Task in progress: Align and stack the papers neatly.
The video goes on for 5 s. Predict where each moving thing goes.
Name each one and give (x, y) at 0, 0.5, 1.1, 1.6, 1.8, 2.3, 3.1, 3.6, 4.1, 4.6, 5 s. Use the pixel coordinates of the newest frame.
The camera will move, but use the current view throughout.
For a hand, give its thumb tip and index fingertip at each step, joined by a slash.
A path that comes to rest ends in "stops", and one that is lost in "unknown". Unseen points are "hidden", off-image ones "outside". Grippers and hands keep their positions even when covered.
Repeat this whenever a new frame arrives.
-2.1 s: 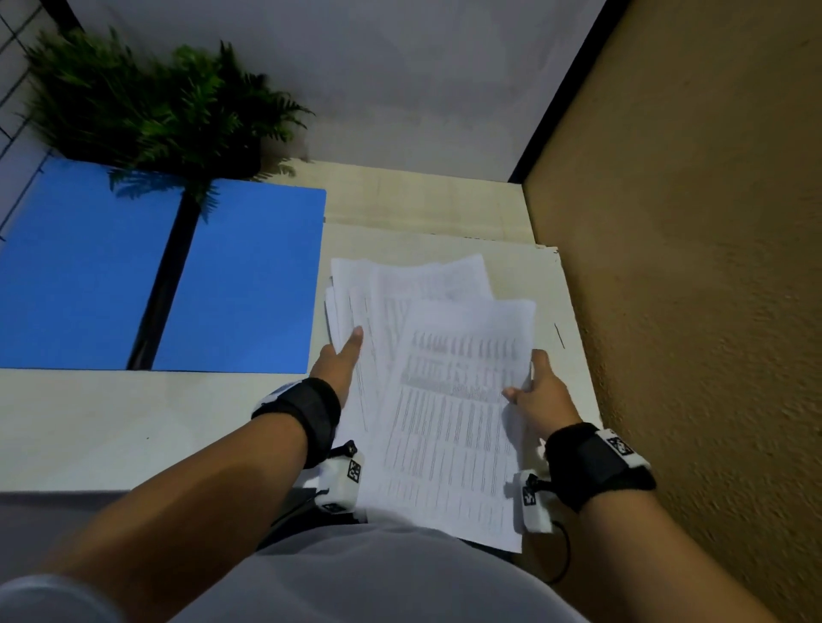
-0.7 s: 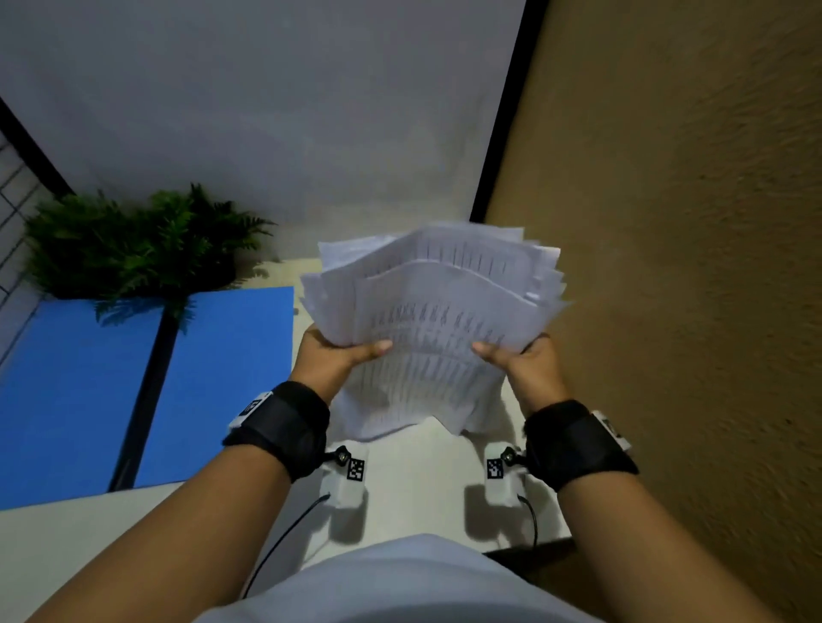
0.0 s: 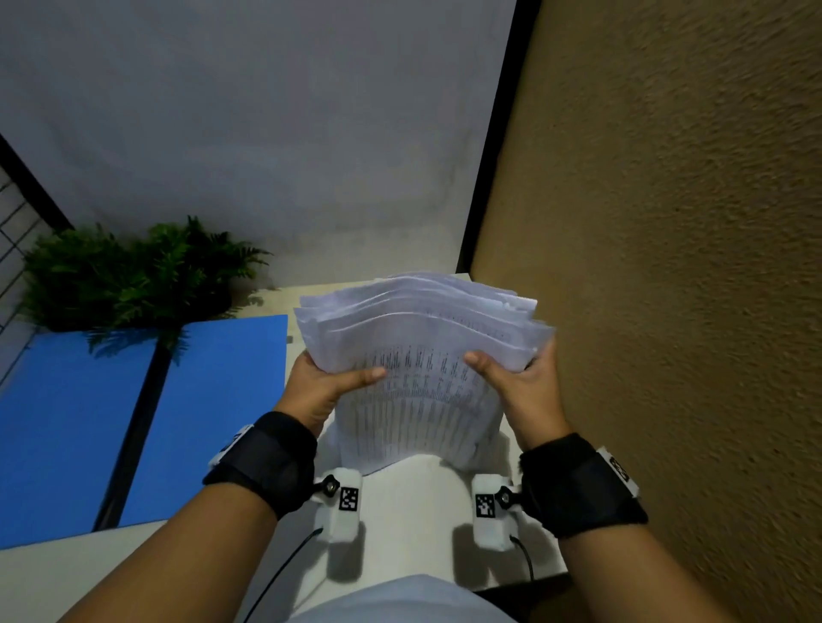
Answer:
stack of printed white papers: (421, 375) (416, 383) (410, 401) (405, 397) (408, 393) (413, 389) (413, 381) (412, 389) (411, 388) (411, 382) (409, 378)
left hand: (387, 375)/(367, 330) (379, 360)/(332, 304) (368, 324)/(336, 276) (336, 313)/(339, 314) (313, 307)/(322, 302) (350, 303)/(324, 288) (342, 301)/(338, 283) (336, 296)/(351, 307) (323, 296)/(340, 297) (338, 333)/(344, 289) (330, 338)/(346, 283)
right hand: (465, 361)/(508, 320) (500, 333)/(526, 288) (493, 344)/(493, 318) (495, 341)/(491, 320) (498, 335)/(499, 316) (496, 334)/(491, 324) (497, 338)/(498, 311) (500, 334)/(497, 320) (494, 337)/(497, 320) (485, 329)/(497, 313) (479, 326)/(503, 315)

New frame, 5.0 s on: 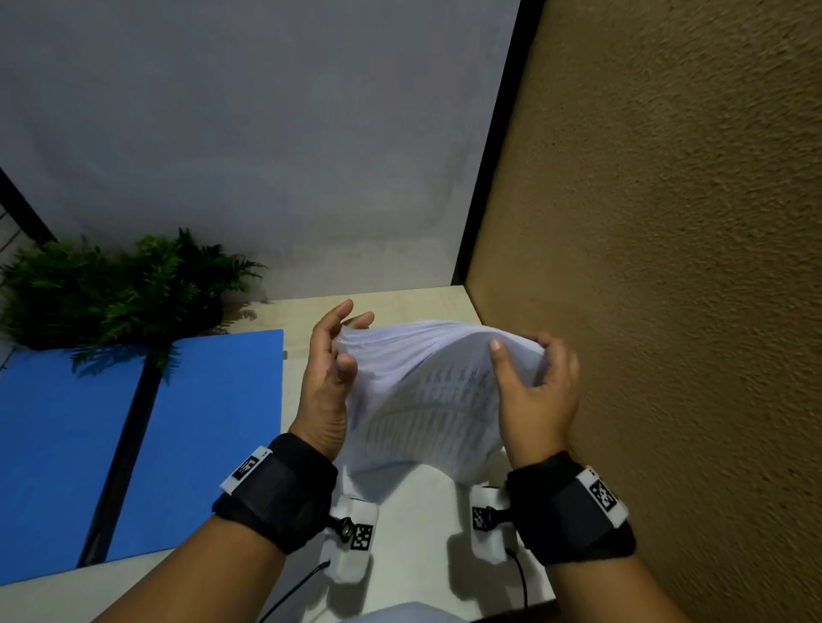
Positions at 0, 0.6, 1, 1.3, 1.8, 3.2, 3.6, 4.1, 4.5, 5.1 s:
stack of printed white papers: (425, 402) (429, 383) (425, 375) (422, 394) (422, 410) (410, 399) (417, 390) (412, 383) (416, 398) (419, 406)
left hand: (350, 365)/(356, 303) (363, 359)/(355, 313) (395, 380)/(358, 321) (367, 349)/(348, 322) (390, 391)/(364, 346) (394, 375)/(325, 306) (394, 379)/(329, 310) (386, 359)/(366, 332) (387, 373)/(370, 344) (394, 400)/(377, 362)
right hand: (492, 346)/(516, 336) (477, 351)/(506, 332) (475, 344)/(481, 336) (480, 363)/(483, 344) (480, 381)/(507, 337) (471, 349)/(476, 329) (474, 345)/(527, 309) (450, 364)/(464, 331) (449, 364)/(473, 331) (480, 353)/(491, 329)

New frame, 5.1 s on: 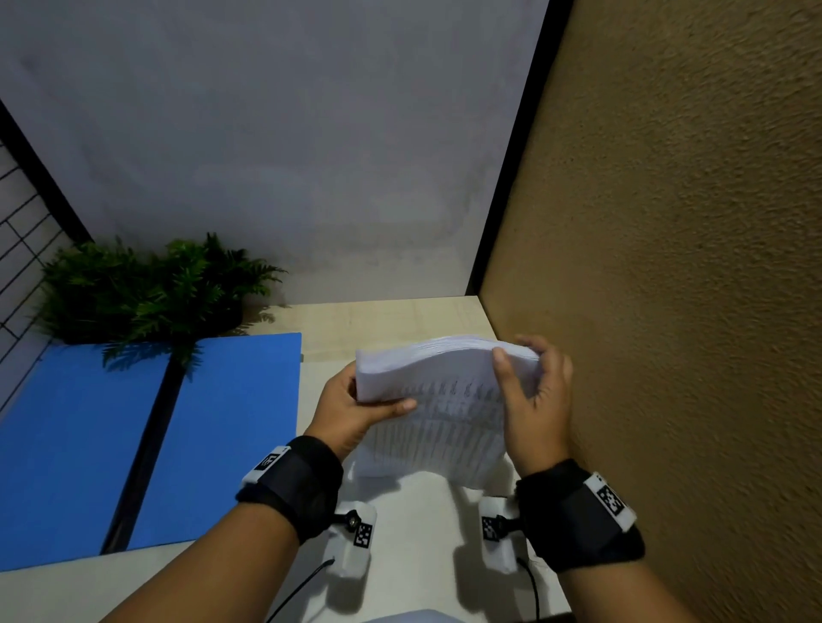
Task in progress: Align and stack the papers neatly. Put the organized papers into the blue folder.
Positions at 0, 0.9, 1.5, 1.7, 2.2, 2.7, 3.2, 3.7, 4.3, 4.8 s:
stack of printed white papers: (437, 410) (443, 393) (452, 415) (449, 416) (440, 417) (435, 429) (436, 429) (413, 442) (356, 390) (314, 429)
blue folder with black spine: (152, 441) (152, 441) (152, 441) (152, 441) (152, 441) (152, 441) (152, 441) (152, 441) (151, 434) (227, 485)
left hand: (412, 404)/(396, 366) (381, 378)/(346, 341) (375, 417)/(360, 396) (382, 428)/(357, 402) (376, 430)/(351, 409) (373, 436)/(353, 413) (372, 450)/(355, 421) (311, 452)/(312, 435) (133, 519)/(103, 516) (221, 597)/(206, 610)
right hand: (498, 360)/(508, 338) (516, 411)/(512, 399) (546, 408)/(558, 384) (529, 419)/(538, 394) (520, 424)/(531, 402) (515, 432)/(525, 408) (525, 423)/(536, 391) (465, 409)/(460, 415) (391, 403)/(394, 389) (347, 439)/(351, 421)

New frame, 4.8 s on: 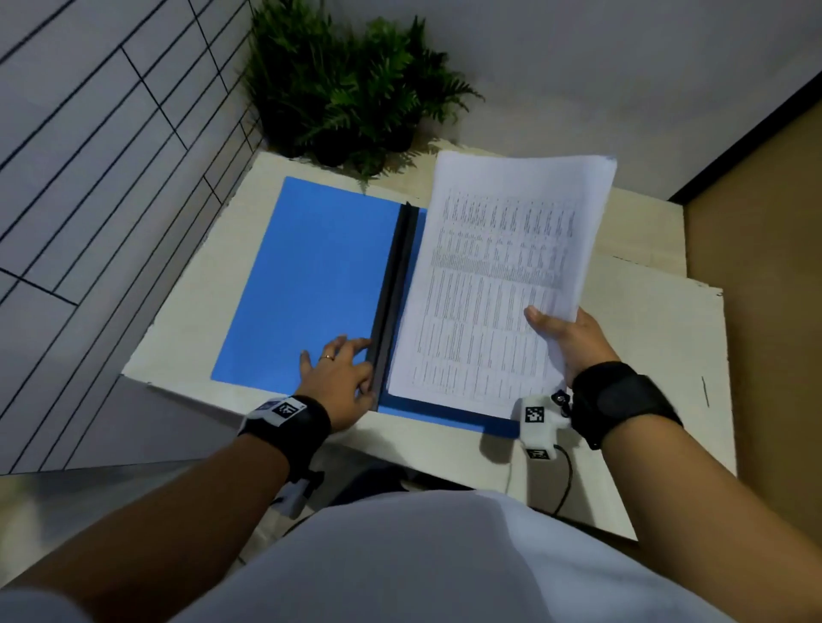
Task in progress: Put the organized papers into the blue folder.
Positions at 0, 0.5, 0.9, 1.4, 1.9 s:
stack of printed white papers: (491, 289) (449, 313) (450, 314) hidden hidden
blue folder with black spine: (392, 306) (384, 306) (382, 305) (454, 317) (339, 298)
left hand: (370, 392)/(359, 396) (259, 326)/(232, 307) (312, 284)/(304, 268) (412, 332)/(411, 319) (279, 303)/(281, 304)
right hand: (526, 313)/(529, 296) (472, 324)/(487, 319) (482, 314)/(509, 320) (533, 307)/(507, 329) (391, 330)/(383, 334)

